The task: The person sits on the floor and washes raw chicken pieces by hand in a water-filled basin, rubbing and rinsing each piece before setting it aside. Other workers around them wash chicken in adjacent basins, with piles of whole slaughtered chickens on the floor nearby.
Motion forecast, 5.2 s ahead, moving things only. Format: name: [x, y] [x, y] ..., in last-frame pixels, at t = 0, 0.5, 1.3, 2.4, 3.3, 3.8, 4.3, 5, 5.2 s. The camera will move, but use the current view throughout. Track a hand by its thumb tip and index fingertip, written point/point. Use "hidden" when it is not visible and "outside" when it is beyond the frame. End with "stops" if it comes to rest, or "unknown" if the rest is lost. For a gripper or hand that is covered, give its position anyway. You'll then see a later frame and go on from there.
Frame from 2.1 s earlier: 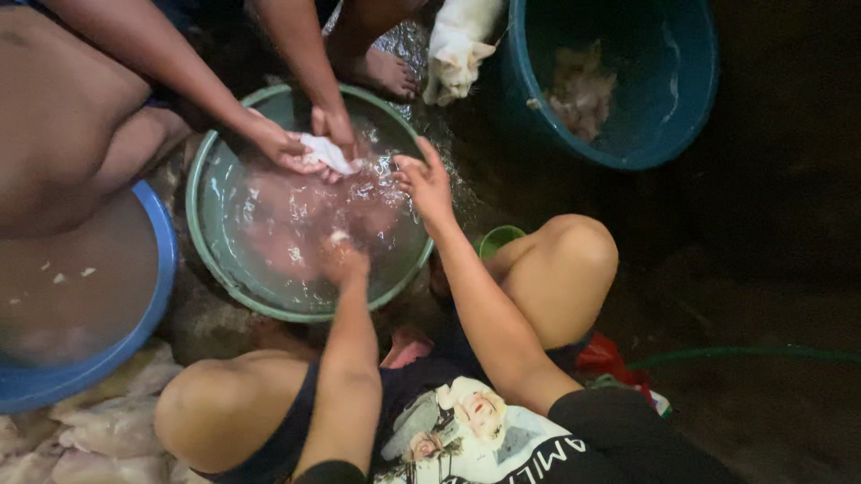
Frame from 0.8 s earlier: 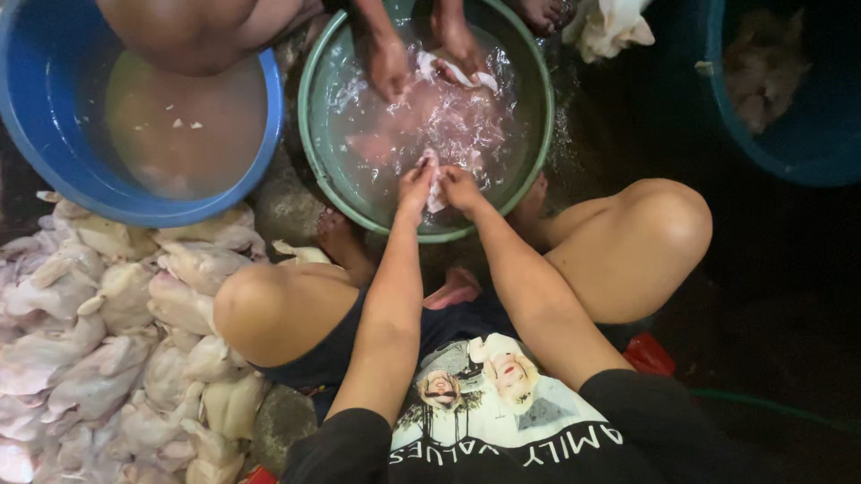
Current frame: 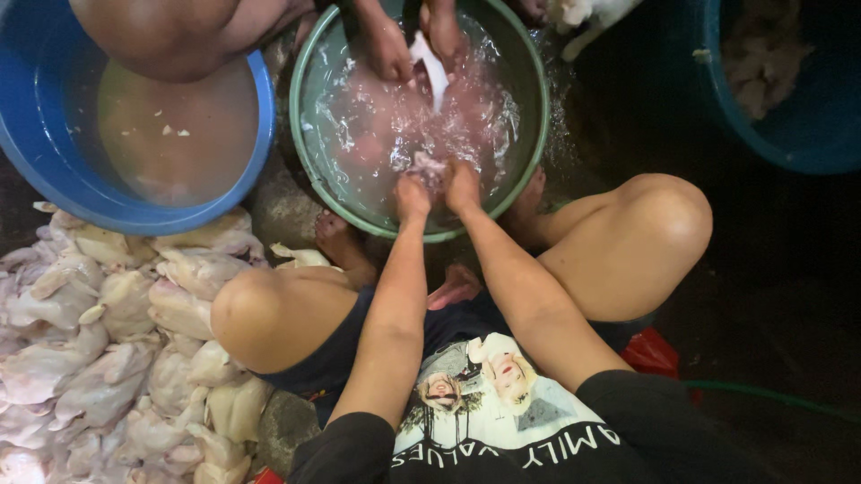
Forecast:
raw chicken piece: [429, 168] [434, 181] hidden [427, 164] [446, 165] [441, 184] [428, 179] [435, 165] [440, 162]
left hand: [409, 154]/[407, 158] [396, 143]/[406, 143] [463, 190]/[446, 151] [398, 140]/[433, 137] [449, 147]/[452, 152] [440, 158]/[434, 144] [415, 145]/[400, 139] [454, 157]/[452, 152] [451, 150]/[455, 147]
right hand: [444, 152]/[442, 145] [436, 154]/[431, 155] [509, 90]/[529, 79] [431, 139]/[424, 147] [447, 139]/[446, 134] [422, 151]/[414, 153] [438, 159]/[431, 157] [449, 141]/[441, 150] [442, 157]/[431, 158]

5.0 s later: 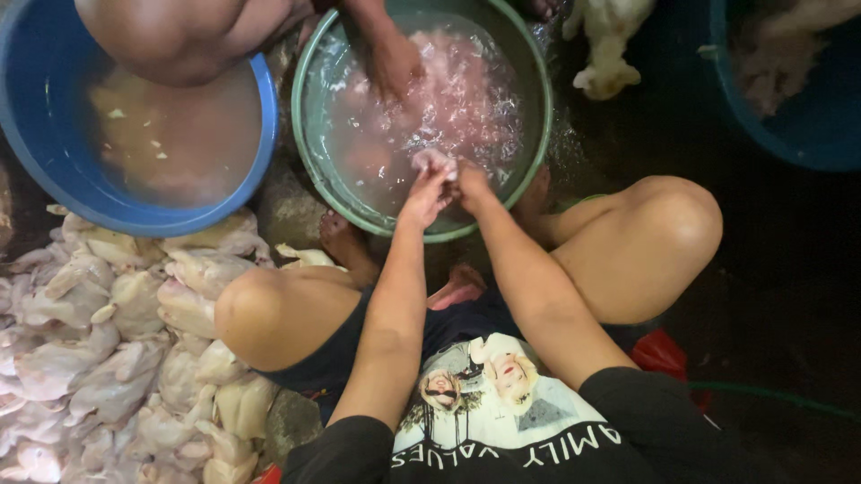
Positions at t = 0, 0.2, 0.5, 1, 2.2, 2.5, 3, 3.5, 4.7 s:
raw chicken piece: [435, 165] [440, 163] [433, 172] [436, 177] [450, 190] [453, 194] [441, 176] [431, 189] [433, 186]
left hand: [454, 158]/[453, 152] [450, 150]/[455, 147] [419, 145]/[431, 151] [427, 140]/[435, 140] [424, 152]/[440, 156] [458, 161]/[466, 185] [434, 142]/[453, 149] [416, 147]/[428, 147] [425, 142]/[431, 150]
right hand: [449, 141]/[441, 151] [442, 157]/[431, 158] [437, 164]/[429, 169] [446, 141]/[436, 147] [398, 141]/[390, 146] [418, 133]/[404, 137] [442, 131]/[439, 147] [422, 199]/[418, 201] [410, 182]/[415, 190]

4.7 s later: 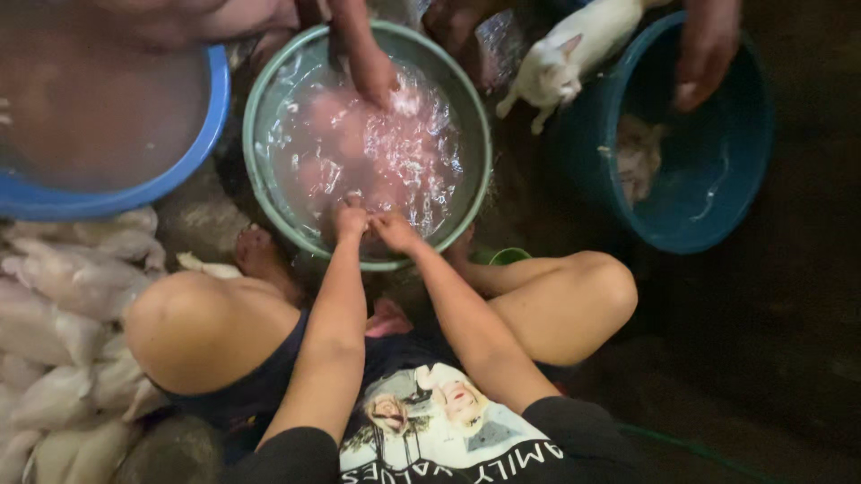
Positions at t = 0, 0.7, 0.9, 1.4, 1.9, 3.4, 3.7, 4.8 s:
raw chicken piece: [366, 215] [385, 216] [374, 215] [427, 188] hidden hidden hidden hidden
raw chicken piece: hidden hidden hidden hidden [400, 230] [390, 214] [390, 228] [387, 227]
left hand: [363, 176]/[366, 185] [386, 185]/[383, 189] [366, 179]/[370, 190] [337, 178]/[329, 172] [412, 225]/[403, 216] [401, 212]/[399, 214] [405, 206]/[400, 206] [392, 195]/[390, 198]
right hand: [350, 207]/[350, 215] [384, 180]/[391, 185] [369, 185]/[376, 198] [437, 160]/[441, 153] [578, 157]/[555, 143] [394, 191]/[388, 187] [395, 193]/[389, 194] [385, 197]/[379, 196]

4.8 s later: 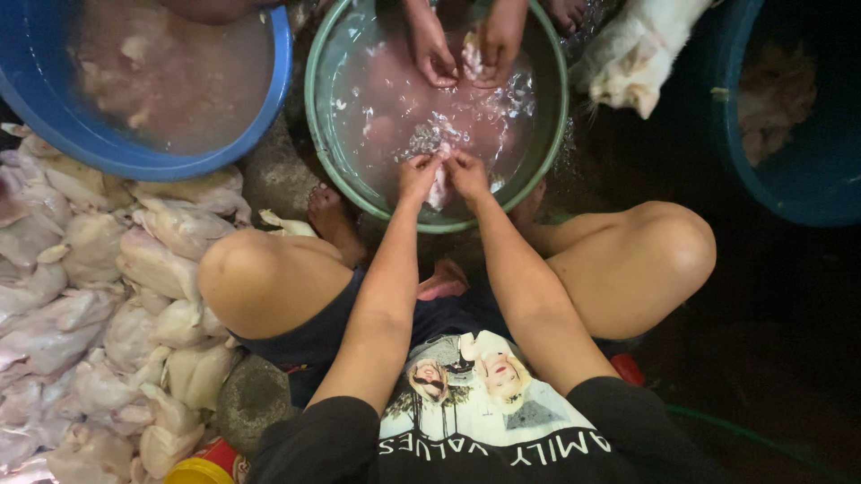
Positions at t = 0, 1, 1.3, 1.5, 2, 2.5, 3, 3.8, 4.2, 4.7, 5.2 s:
raw chicken piece: [439, 179] [438, 181] [437, 177] [440, 182] [441, 166] [438, 177] [439, 161] [443, 180] stops
left hand: [445, 143]/[443, 147] [431, 141]/[435, 145] [431, 139]/[437, 144] [448, 147]/[445, 157] [440, 154]/[437, 157] [398, 150]/[407, 153] [435, 144]/[447, 157] [443, 150]/[442, 155] [435, 144]/[435, 147] [443, 144]/[447, 144] [431, 146]/[421, 139]
right hand: [435, 145]/[430, 144] [437, 144]/[431, 145] [440, 143]/[434, 144] [443, 147]/[436, 147] [440, 145]/[440, 145] [480, 140]/[476, 142] [429, 143]/[428, 144] [447, 142]/[434, 156] [436, 146]/[427, 161] [431, 150]/[419, 160] [457, 141]/[452, 144]

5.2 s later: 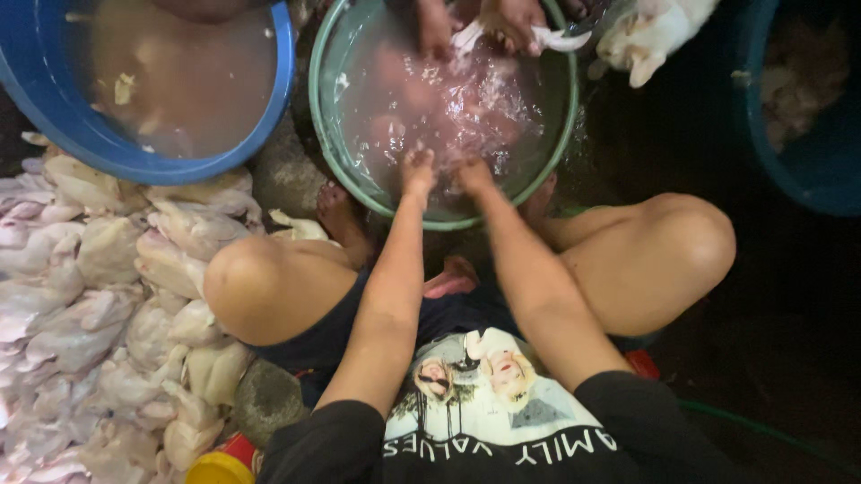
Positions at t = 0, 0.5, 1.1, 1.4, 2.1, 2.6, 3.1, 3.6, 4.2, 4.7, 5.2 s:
raw chicken piece: [446, 172] [447, 167] [442, 161] [441, 163] [431, 154] [436, 155] [425, 149] [431, 171] [430, 152] [594, 104] hidden
left hand: [434, 139]/[425, 132] [434, 128]/[446, 141] [433, 138]/[438, 141] [444, 144]/[446, 144] [423, 132]/[412, 130] [417, 136]/[404, 133] [410, 132]/[396, 130] [418, 127]/[425, 142] [407, 129]/[434, 142] [460, 162]/[430, 148] [471, 192]/[480, 166]
right hand: [460, 133]/[455, 136] [455, 128]/[443, 140] [450, 146]/[451, 130] [456, 136]/[443, 143] [455, 136]/[448, 132] [461, 145]/[464, 136] [496, 128]/[497, 122] [424, 141]/[427, 154] [419, 142]/[419, 165] [660, 105]/[611, 92] [556, 88]/[567, 70]

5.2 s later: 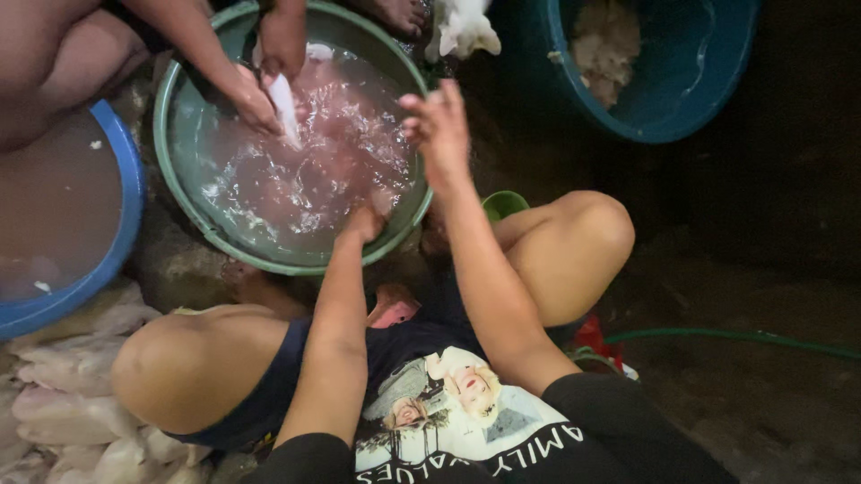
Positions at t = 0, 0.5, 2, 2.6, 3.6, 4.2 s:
raw chicken piece: [381, 202] [373, 196] [361, 194] [350, 192] [375, 192] [364, 212]
left hand: [392, 213]/[391, 185] [369, 176]/[375, 170] [369, 195]/[373, 177] [352, 182]/[352, 180] [373, 189]/[372, 181] [367, 192]/[372, 191]
right hand: [435, 89]/[439, 70] [362, 165]/[358, 162] [359, 174]/[352, 168] [365, 163]/[360, 159] [391, 159]/[379, 158] [358, 165]/[360, 180]

